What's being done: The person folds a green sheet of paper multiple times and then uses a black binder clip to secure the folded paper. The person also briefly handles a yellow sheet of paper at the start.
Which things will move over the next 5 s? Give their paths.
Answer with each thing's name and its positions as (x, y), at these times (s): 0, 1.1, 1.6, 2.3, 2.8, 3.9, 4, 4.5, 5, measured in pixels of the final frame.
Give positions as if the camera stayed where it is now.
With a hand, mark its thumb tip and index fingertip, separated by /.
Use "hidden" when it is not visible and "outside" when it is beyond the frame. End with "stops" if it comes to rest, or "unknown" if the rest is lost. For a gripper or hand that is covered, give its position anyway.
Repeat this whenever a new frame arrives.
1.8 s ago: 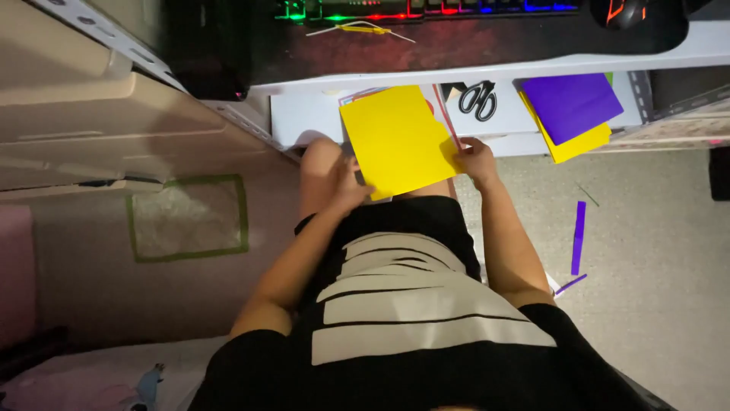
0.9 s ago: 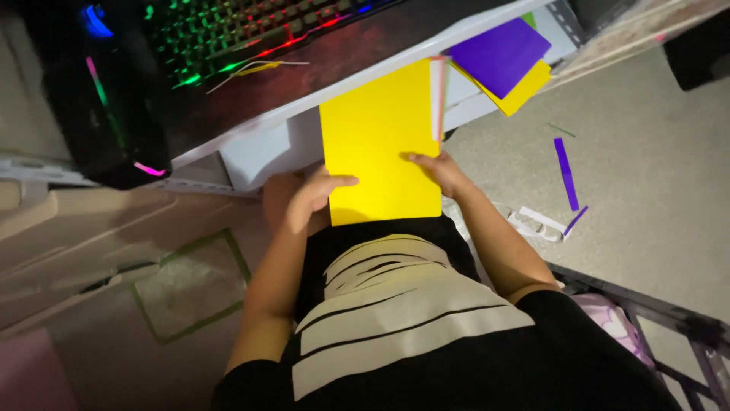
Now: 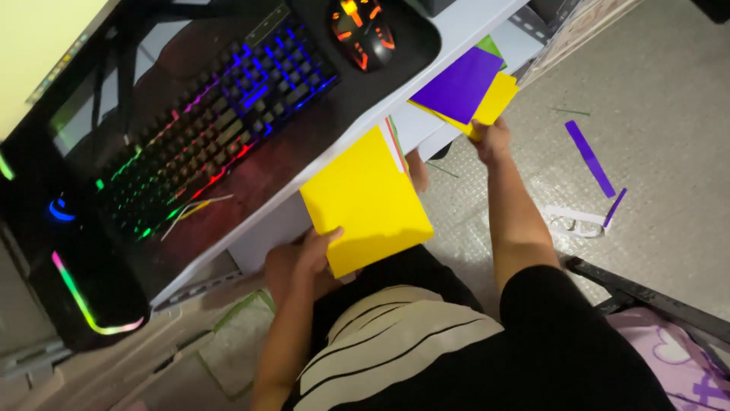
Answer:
stack of colored paper with yellow top sheet: (367, 203) (423, 117) (411, 121) stops
green printed sheet with dark green back: hidden (475, 61) (471, 59) (509, 71) (592, 70) (366, 239) (365, 239) (379, 227) (341, 233)
left hand: (349, 225)/(339, 218) (389, 153)/(376, 148) (372, 169)/(367, 162) (380, 205)/(374, 194) (350, 234)/(344, 225) (337, 252)/(325, 235) (332, 247)/(312, 229) (355, 240)/(339, 226) (294, 257)/(266, 240)
right hand: (472, 117)/(485, 111) (485, 69)/(490, 49) (468, 57)/(483, 48) (517, 78)/(531, 76) (577, 125)/(618, 116) (396, 230)/(400, 200) (401, 231)/(398, 212) (400, 224)/(398, 209) (387, 226)/(388, 207)

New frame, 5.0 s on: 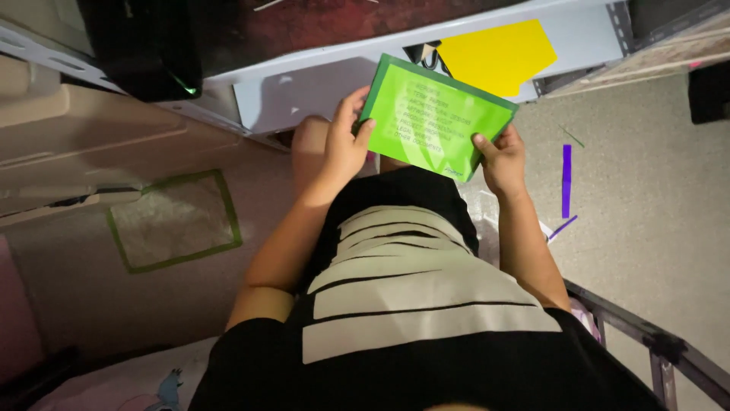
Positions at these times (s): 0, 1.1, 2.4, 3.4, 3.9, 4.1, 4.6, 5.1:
green printed sheet with dark green back: (435, 118) (360, 97) (301, 159) (352, 154) (340, 161) (336, 156) (342, 112) (345, 126)
green printed sheet with dark green back: hidden (644, 57) outside outside stops
black hole punch: hidden hidden hidden hidden hidden hidden (490, 137) (438, 192)
left hand: (374, 120)/(365, 86) (281, 108)/(274, 96) (249, 134)/(244, 135) (334, 151)/(328, 125) (320, 159)/(319, 135) (315, 153)/(290, 134) (316, 108)/(277, 53) (315, 121)/(267, 47)
right hand: (474, 132)/(486, 115) (687, 123)/(697, 115) outside outside unknown

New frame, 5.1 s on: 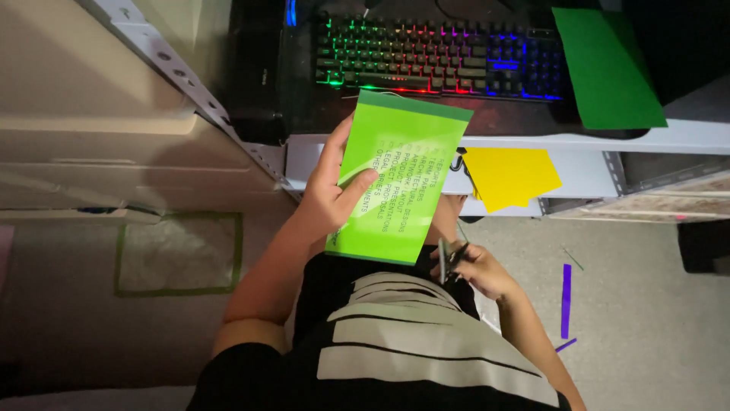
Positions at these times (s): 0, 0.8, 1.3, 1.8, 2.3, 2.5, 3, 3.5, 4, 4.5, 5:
green printed sheet with dark green back: (397, 178) (448, 178) (429, 178) (412, 172) (401, 168) (401, 171) (409, 195) (419, 186) (419, 184) (405, 229) (393, 219)
black hole punch: (452, 261) (495, 173) (504, 165) (489, 127) (481, 117) (476, 120) stops
left hand: (374, 169)/(356, 110) (406, 193)/(456, 202) (445, 226)/(460, 226) (424, 240)/(430, 240) (413, 238)/(419, 239) (422, 237)/(424, 237) (406, 184)/(396, 144) (412, 195)/(414, 171) (426, 205)/(412, 185) (383, 194)/(389, 194) (400, 180)/(406, 177)
right hand: (442, 267)/(440, 256) (466, 186)/(467, 155) (484, 177)/(475, 155) (482, 130)/(491, 118) (468, 115)/(498, 80) (491, 151)/(482, 130) (438, 208)/(440, 201) (460, 198)/(458, 193) (452, 204)/(452, 199) (404, 219)/(417, 165) (419, 202)/(422, 198)

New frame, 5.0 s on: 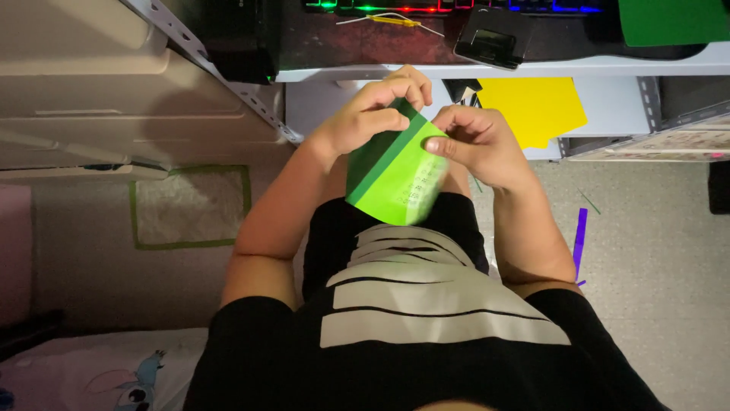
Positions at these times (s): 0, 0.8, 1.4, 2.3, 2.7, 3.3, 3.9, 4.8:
green printed sheet with dark green back: (398, 167) (430, 137) (443, 153) (435, 170) (423, 158) (431, 146) (424, 138) (447, 161)
left hand: (405, 120)/(411, 117) (425, 139)/(432, 121) (446, 175)/(450, 127) (404, 187)/(431, 146) (396, 91)/(400, 79) (380, 77)/(391, 63) (391, 87)/(396, 58) (399, 106)/(400, 85)
right hand: (427, 146)/(431, 141) (437, 130)/(439, 126) (453, 161)/(465, 159) (493, 118)/(490, 118) (487, 106)/(482, 82) (465, 121)/(464, 111) (473, 104)/(472, 104) (458, 90)/(460, 79)

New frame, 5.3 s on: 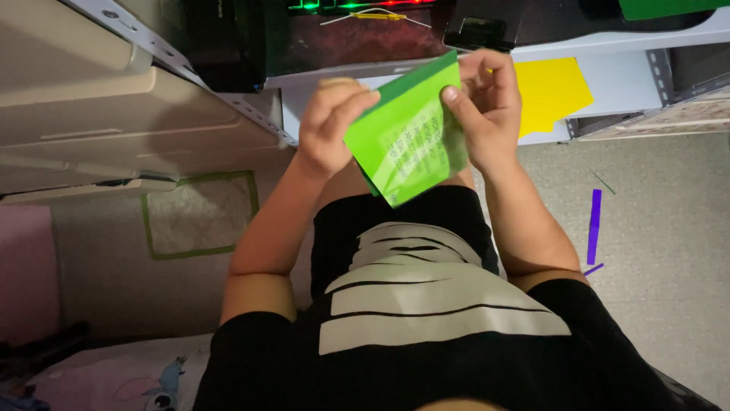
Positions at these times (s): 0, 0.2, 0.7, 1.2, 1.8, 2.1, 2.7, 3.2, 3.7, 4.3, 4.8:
green printed sheet with dark green back: (408, 130) (412, 125) (398, 123) (398, 123) (409, 141) (412, 131) (408, 156) (410, 155) (419, 153) (427, 167) (425, 163)
left hand: (361, 109)/(373, 93) (381, 130)/(383, 123) (335, 103)/(352, 82) (374, 142)/(375, 111) (342, 146)/(377, 118) (398, 143)/(385, 92) (407, 128)/(411, 107) (409, 151)/(421, 117) (438, 167)/(437, 111) (446, 163)/(438, 142) (426, 198)/(430, 122)
right hand: (447, 89)/(464, 69) (454, 98)/(456, 99) (429, 76)/(441, 90) (446, 89)/(443, 100) (447, 102)/(450, 107) (427, 112)/(430, 112) (414, 130)/(418, 124) (414, 135)/(420, 133) (444, 150)/(447, 147) (444, 144)/(450, 144) (452, 138)/(461, 137)

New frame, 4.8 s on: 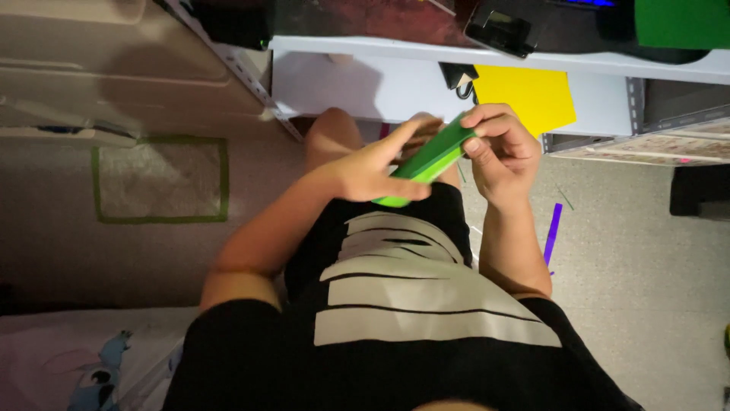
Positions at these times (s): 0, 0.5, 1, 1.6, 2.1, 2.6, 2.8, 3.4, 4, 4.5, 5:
green printed sheet with dark green back: (431, 160) (415, 160) (422, 172) (443, 113) (435, 116) (420, 109) (405, 111) (396, 84) (393, 73) (394, 95) (399, 81)
left hand: (429, 196)/(441, 119) (428, 171)/(424, 130) (419, 160)/(415, 137) (384, 127)/(377, 109) (385, 109)/(386, 106) (381, 97)/(353, 62) (371, 73)/(369, 48) (368, 37)/(366, 25) (366, 23)/outside (364, 40)/(363, 10) (351, 65)/(375, 17)
right hand: (462, 139)/(471, 139) (432, 146)/(441, 144) (443, 130)/(451, 133) (506, 110)/(506, 117) (486, 127)/(481, 142) (471, 111)/(471, 115) (455, 75)/(455, 84) (442, 43)/(450, 60) (447, 29)/(450, 47) (448, 27)/(452, 47) (444, 20)/(453, 34)

